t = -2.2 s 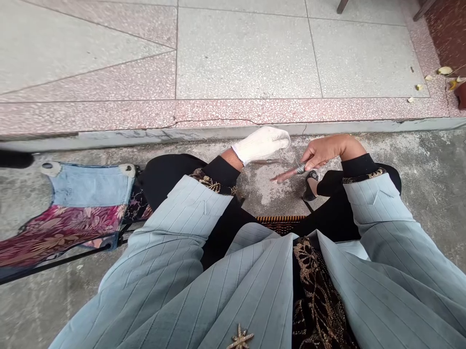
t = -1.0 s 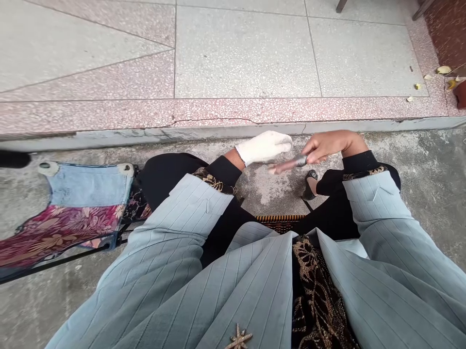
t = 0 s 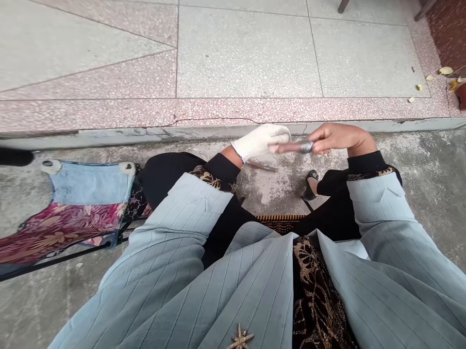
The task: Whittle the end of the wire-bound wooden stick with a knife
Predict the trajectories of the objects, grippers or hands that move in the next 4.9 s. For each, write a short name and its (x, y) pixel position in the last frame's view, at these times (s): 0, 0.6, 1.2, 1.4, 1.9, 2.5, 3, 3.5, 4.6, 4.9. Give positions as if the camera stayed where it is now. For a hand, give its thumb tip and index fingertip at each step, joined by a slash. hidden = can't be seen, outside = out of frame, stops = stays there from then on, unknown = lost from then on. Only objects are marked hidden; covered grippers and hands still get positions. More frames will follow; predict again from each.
wire-bound wooden stick: (307, 146) (307, 126) (315, 119) (324, 98) (301, 151) (318, 107) (303, 143) (304, 121) (337, 88) (318, 105)
coil of thin metal wire: (284, 134) (290, 150) (283, 135) (289, 144) (289, 143) (290, 141) (288, 141) (287, 140) (294, 153) (292, 150)
short curved twig: (262, 167) (260, 173) (260, 162) hidden hidden hidden (268, 172) (269, 163) (275, 164) (277, 164)
left hand: (288, 139)/(287, 145) (294, 151)/(290, 157) (287, 136)/(287, 144) (293, 145)/(292, 152) (292, 152)/(288, 158) (296, 143)/(294, 151) (294, 151)/(289, 157) (294, 140)/(291, 149) (298, 155)/(294, 162) (294, 155)/(291, 161)
right hand: (307, 156)/(312, 156) (305, 131)/(314, 135) (315, 124)/(316, 134) (324, 94)/(320, 112) (300, 157)/(308, 156) (318, 107)/(322, 121) (304, 145)/(310, 148) (303, 124)/(307, 134) (336, 80)/(327, 101) (312, 105)/(320, 120)

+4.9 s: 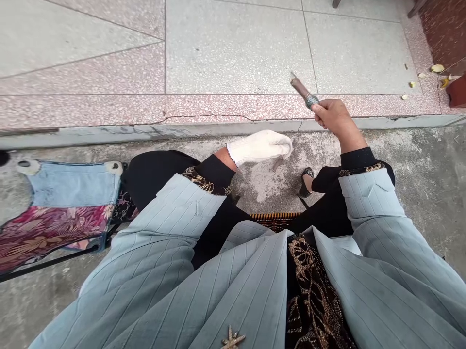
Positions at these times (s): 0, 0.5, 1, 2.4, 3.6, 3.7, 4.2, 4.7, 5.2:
wire-bound wooden stick: (312, 102) (295, 164) (307, 110) (299, 132) (296, 153) (306, 127) (296, 124) (299, 123) (294, 122)
coil of thin metal wire: (286, 147) (267, 122) (282, 143) hidden (268, 128) (269, 127) (276, 154) (273, 145) (279, 153)
short curved twig: (271, 162) (277, 159) (273, 161) (271, 166) (268, 164) (268, 164) (269, 170) stops
left hand: (288, 152)/(285, 159) (271, 126)/(271, 132) (287, 149)/(282, 155) (287, 149)/(282, 155) (272, 132)/(274, 136) (274, 133)/(275, 138) (279, 156)/(275, 163) (276, 144)/(279, 152) (283, 154)/(283, 162)
right hand: (306, 101)/(314, 118) (297, 169)/(300, 163) (302, 111)/(313, 124) (294, 139)/(306, 140) (293, 145)/(299, 148) (302, 125)/(302, 136) (290, 126)/(302, 134) (297, 125)/(300, 137) (291, 125)/(305, 132)

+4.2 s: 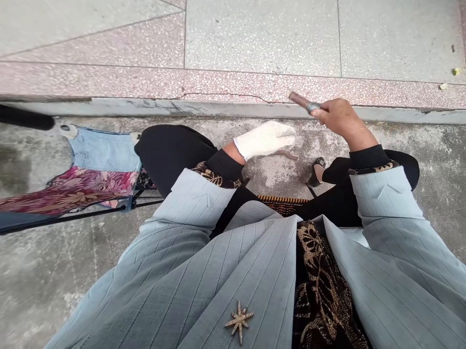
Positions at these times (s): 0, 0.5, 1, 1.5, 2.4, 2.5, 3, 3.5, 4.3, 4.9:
wire-bound wooden stick: (314, 109) (319, 104) (312, 106) (318, 113) (326, 94) (331, 87) (324, 84) (306, 108) (309, 101) (307, 101)
coil of thin metal wire: (290, 138) (288, 128) (293, 137) (288, 126) (293, 132) (293, 133) (294, 135) (288, 129) stops
short curved twig: (281, 154) (282, 155) (283, 156) (273, 160) (281, 162) (281, 163) (294, 163) (291, 165) stops
left hand: (293, 140)/(288, 147) (291, 126)/(293, 137) (297, 138)/(296, 147) (294, 125)/(294, 134) (294, 134)/(300, 133) (294, 137)/(301, 136) (302, 136)/(303, 138) (300, 129)/(299, 135) (295, 122)/(294, 121) (294, 116)/(296, 124)
right hand: (307, 109)/(319, 120) (317, 105)/(318, 121) (308, 109)/(322, 118) (318, 120)/(317, 130) (333, 90)/(320, 107) (338, 87)/(323, 101) (320, 87)/(320, 99) (292, 126)/(297, 119) (294, 114)/(302, 112) (285, 116)/(294, 115)

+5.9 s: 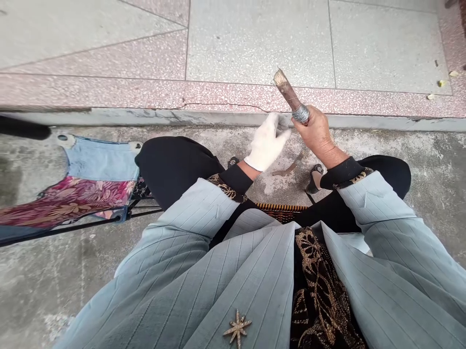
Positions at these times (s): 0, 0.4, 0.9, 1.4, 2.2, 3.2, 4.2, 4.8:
wire-bound wooden stick: (301, 114) (304, 112) (299, 117) (297, 130) (297, 128) (306, 113) (306, 142) (321, 101)
coil of thin metal wire: (282, 124) (288, 123) (286, 122) (279, 137) (282, 133) (285, 128) hidden hidden
short curved twig: (289, 169) (280, 166) (277, 171) (278, 162) (272, 166) (274, 166) stops
left hand: (286, 130)/(286, 120) (285, 126)/(290, 121) (286, 127)/(286, 126) (286, 136)/(282, 141) (285, 140)/(285, 142) (288, 130)/(289, 132) (283, 143)/(284, 141) (281, 145)/(280, 145)
right hand: (292, 117)/(299, 121) (292, 120)/(297, 123) (292, 125)/(296, 127) (288, 137)/(296, 136) (289, 134)/(296, 133) (292, 122)/(299, 124) (306, 156)/(309, 162) (317, 106)/(317, 114)

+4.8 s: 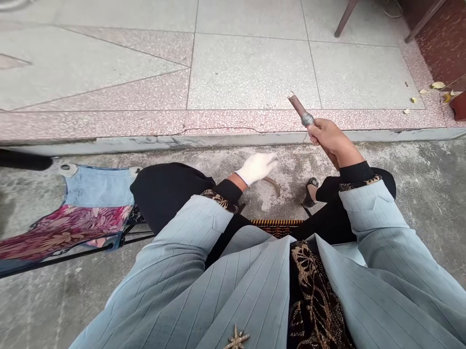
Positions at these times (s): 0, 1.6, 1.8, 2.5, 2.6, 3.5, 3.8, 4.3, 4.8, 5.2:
wire-bound wooden stick: (308, 120) (296, 152) (297, 153) (301, 159) (300, 168) (301, 150) (305, 133) (305, 131) (307, 128) (307, 119)
short curved twig: (272, 183) (275, 179) (266, 173) (275, 181) (272, 181) (271, 184) (274, 183) (279, 184) (269, 182) (271, 184)
left hand: (276, 161)/(275, 161) (286, 153)/(285, 156) (289, 158)/(289, 160) (283, 152)/(283, 155) (283, 152)/(283, 155) (287, 156)/(286, 158) (286, 148)/(285, 152) (294, 158)/(293, 163) (287, 150)/(286, 153) (294, 158)/(293, 162)
right hand: (305, 125)/(306, 131) (289, 155)/(290, 153) unknown

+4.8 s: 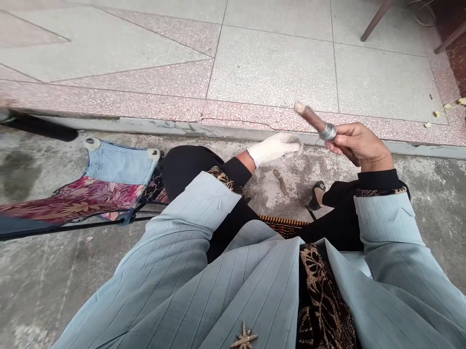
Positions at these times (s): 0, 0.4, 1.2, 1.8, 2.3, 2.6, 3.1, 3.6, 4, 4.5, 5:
wire-bound wooden stick: (328, 132) (326, 122) (339, 113) (327, 135) (317, 139) (314, 160) (332, 116) (320, 163) (329, 125) (304, 165) (322, 124)
coil of thin metal wire: (296, 144) (301, 154) (300, 151) (291, 143) (296, 152) (292, 145) (298, 153) (286, 133) (298, 157) (289, 143) (296, 148)
short curved twig: (280, 180) (281, 183) (281, 178) (281, 170) (286, 189) (277, 191) (269, 181) (277, 188) (275, 189) (273, 181) (276, 179)
left hand: (302, 151)/(300, 154) (308, 159)/(306, 164) (309, 155)/(305, 160) (294, 150)/(296, 152) (302, 160)/(299, 164) (299, 151)/(298, 155) (305, 163)/(300, 165) (292, 142)/(293, 143) (302, 167)/(303, 170) (292, 152)/(293, 154) (303, 154)/(303, 158)
right hand: (331, 143)/(327, 148) (322, 129)/(327, 136) (338, 117)/(338, 128) (327, 146)/(324, 149) (317, 145)/(325, 149) (319, 163)/(322, 164) (331, 123)/(333, 130) (325, 151)/(324, 153) (327, 132)/(333, 140) (307, 171)/(315, 172) (314, 123)/(323, 138)

